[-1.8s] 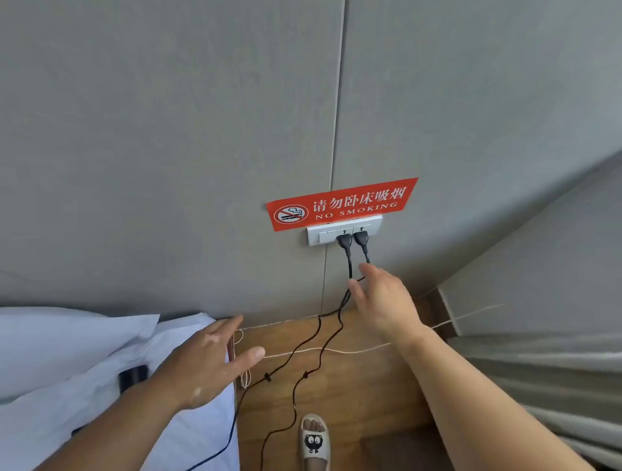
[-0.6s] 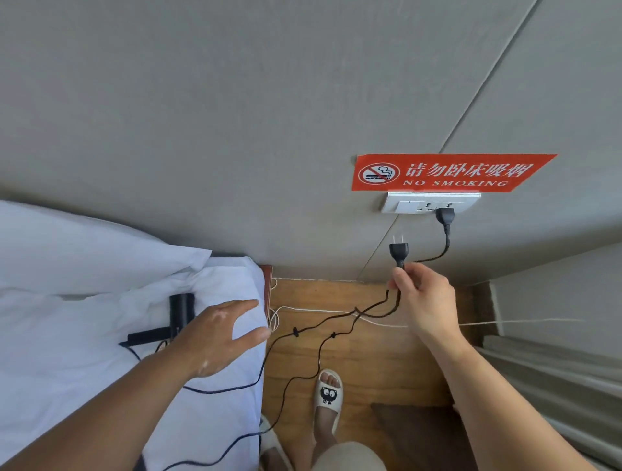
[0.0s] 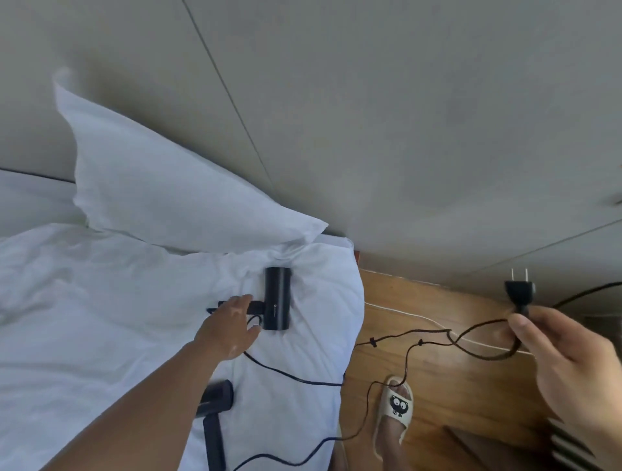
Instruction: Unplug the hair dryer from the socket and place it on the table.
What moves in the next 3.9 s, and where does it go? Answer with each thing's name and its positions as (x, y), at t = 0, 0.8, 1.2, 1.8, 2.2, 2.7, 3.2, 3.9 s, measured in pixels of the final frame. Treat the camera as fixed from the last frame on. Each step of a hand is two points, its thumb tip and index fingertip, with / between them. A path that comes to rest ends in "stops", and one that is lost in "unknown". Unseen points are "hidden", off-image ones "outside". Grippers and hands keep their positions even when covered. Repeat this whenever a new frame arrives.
black hair dryer with cord: (275, 300) (274, 302) (324, 321) outside hidden hidden hidden hidden
left hand: (260, 322)/(250, 295) (257, 324)/(251, 316) (296, 348)/(294, 340) outside unknown
right hand: (513, 314)/(503, 320) (441, 364)/(434, 346) (497, 451)/(482, 445) unknown

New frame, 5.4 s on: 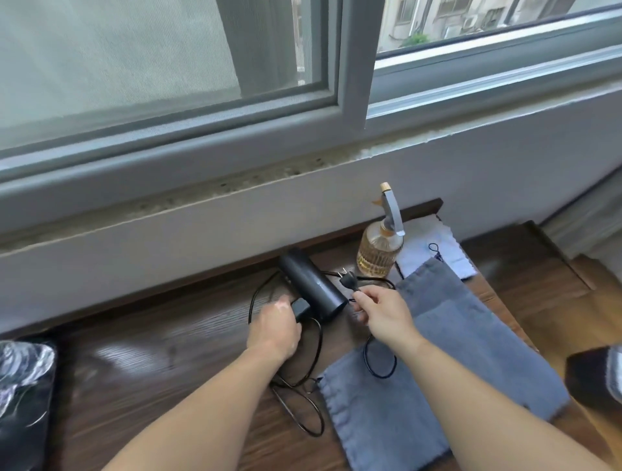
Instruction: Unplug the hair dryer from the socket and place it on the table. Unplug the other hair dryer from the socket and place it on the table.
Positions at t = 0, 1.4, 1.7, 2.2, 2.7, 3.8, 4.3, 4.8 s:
left hand: (297, 320)/(290, 306) (126, 468)/(103, 430) outside outside unknown
right hand: (356, 293)/(353, 307) (286, 378)/(291, 339) outside outside unknown

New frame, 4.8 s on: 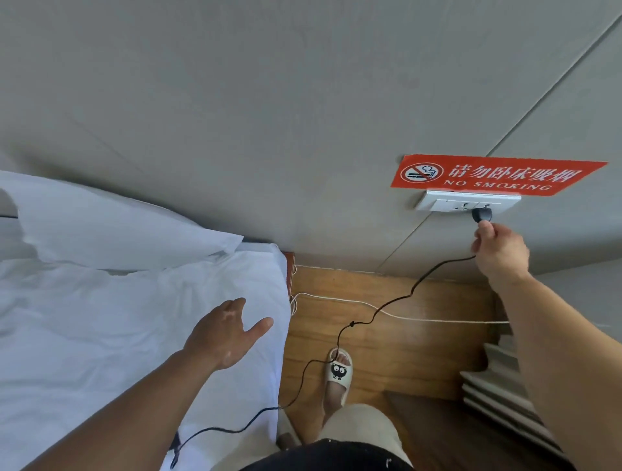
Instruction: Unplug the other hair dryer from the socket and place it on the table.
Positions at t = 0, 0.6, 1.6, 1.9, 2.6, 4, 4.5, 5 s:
black hair dryer with cord: (150, 397) (150, 397) (150, 397) (153, 396) (157, 402) outside hidden hidden
left hand: (269, 315)/(242, 295) (195, 391)/(170, 378) (166, 434)/(154, 431) (176, 423)/(163, 426) (197, 425)/(168, 420) outside unknown
right hand: (485, 220)/(473, 237) (384, 330)/(380, 351) (220, 407)/(218, 425) (228, 410)/(227, 426) (254, 436)/(251, 451) unknown

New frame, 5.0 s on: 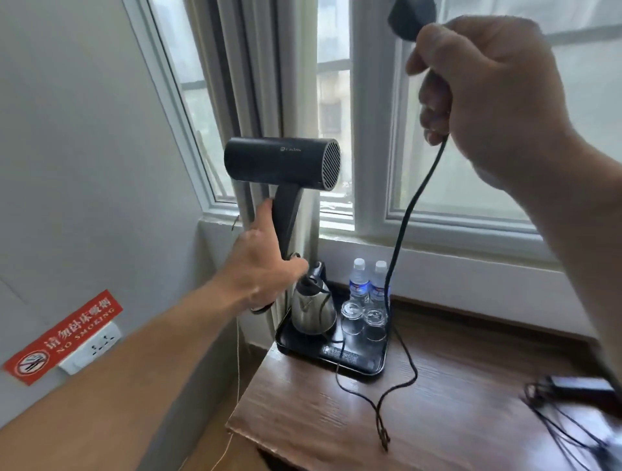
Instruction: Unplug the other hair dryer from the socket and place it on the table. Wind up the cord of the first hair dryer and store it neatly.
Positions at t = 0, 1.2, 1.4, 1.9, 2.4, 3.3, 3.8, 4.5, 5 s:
black hair dryer with cord: (283, 168) (406, 314) (413, 337) (430, 377) (423, 383) (422, 386) (426, 390) (418, 370) (401, 367)
left hand: (301, 255)/(281, 201) (403, 384)/(393, 330) (416, 406)/(403, 354) (445, 445)/(415, 390) (436, 447)/(411, 395) (388, 429)/(388, 402) (426, 394)/(429, 369) (422, 375)/(413, 350) (412, 369)/(398, 359)
right hand: (425, 33)/(415, 74) (511, 344)/(515, 365) (503, 360)/(511, 381) (510, 387)/(513, 404) (500, 414)/(504, 434) (483, 468)/(491, 467) (430, 424)/(434, 420) (426, 411)/(429, 408) (438, 395)/(436, 387)

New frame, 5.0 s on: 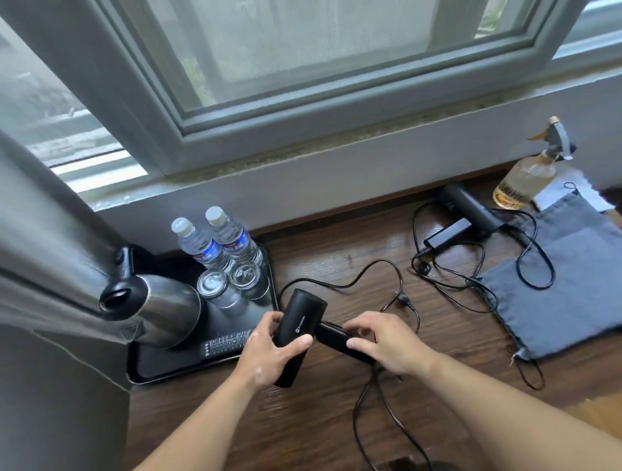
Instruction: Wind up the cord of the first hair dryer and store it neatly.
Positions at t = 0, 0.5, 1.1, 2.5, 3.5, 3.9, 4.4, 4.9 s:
black hair dryer with cord: (299, 335) (304, 343) (312, 337) (341, 332) (346, 346) (347, 349) (350, 350) (346, 356)
left hand: (311, 341)/(292, 325) (314, 342)/(305, 330) (323, 328)/(312, 320) (317, 329)/(304, 304) (338, 357)/(336, 340) (348, 342)/(340, 339) (357, 343)/(345, 345) (344, 349)/(332, 344)
right hand: (348, 342)/(342, 329) (355, 340)/(352, 327) (352, 335)/(351, 324) (366, 368)/(350, 299) (378, 343)/(372, 315) (368, 347)/(360, 329) (360, 356)/(350, 343) (389, 296)/(380, 291)

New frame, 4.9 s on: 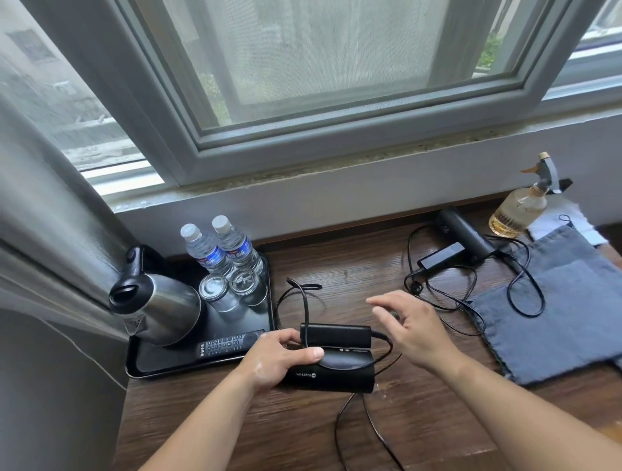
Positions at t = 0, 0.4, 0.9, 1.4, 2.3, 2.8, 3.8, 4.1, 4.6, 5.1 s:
black hair dryer with cord: (328, 363) (331, 379) (325, 380) (295, 322) (278, 290) (297, 302) (341, 362) (341, 364) (328, 348) (289, 326)
left hand: (326, 356)/(316, 352) (323, 379)/(315, 363) (313, 375)/(309, 354) (286, 329)/(284, 311) (273, 290)/(266, 289) (300, 309)/(285, 295) (334, 361)/(330, 334) (332, 362)/(327, 340) (306, 345)/(311, 320) (265, 336)/(278, 306)
right hand: (375, 311)/(367, 304) (339, 302)/(331, 280) (308, 311)/(303, 308) (349, 302)/(345, 304) (346, 368)/(335, 351) (348, 363)/(339, 355) (330, 304)/(328, 299) (336, 308)/(334, 302) (355, 289)/(350, 286) (358, 313)/(353, 310)

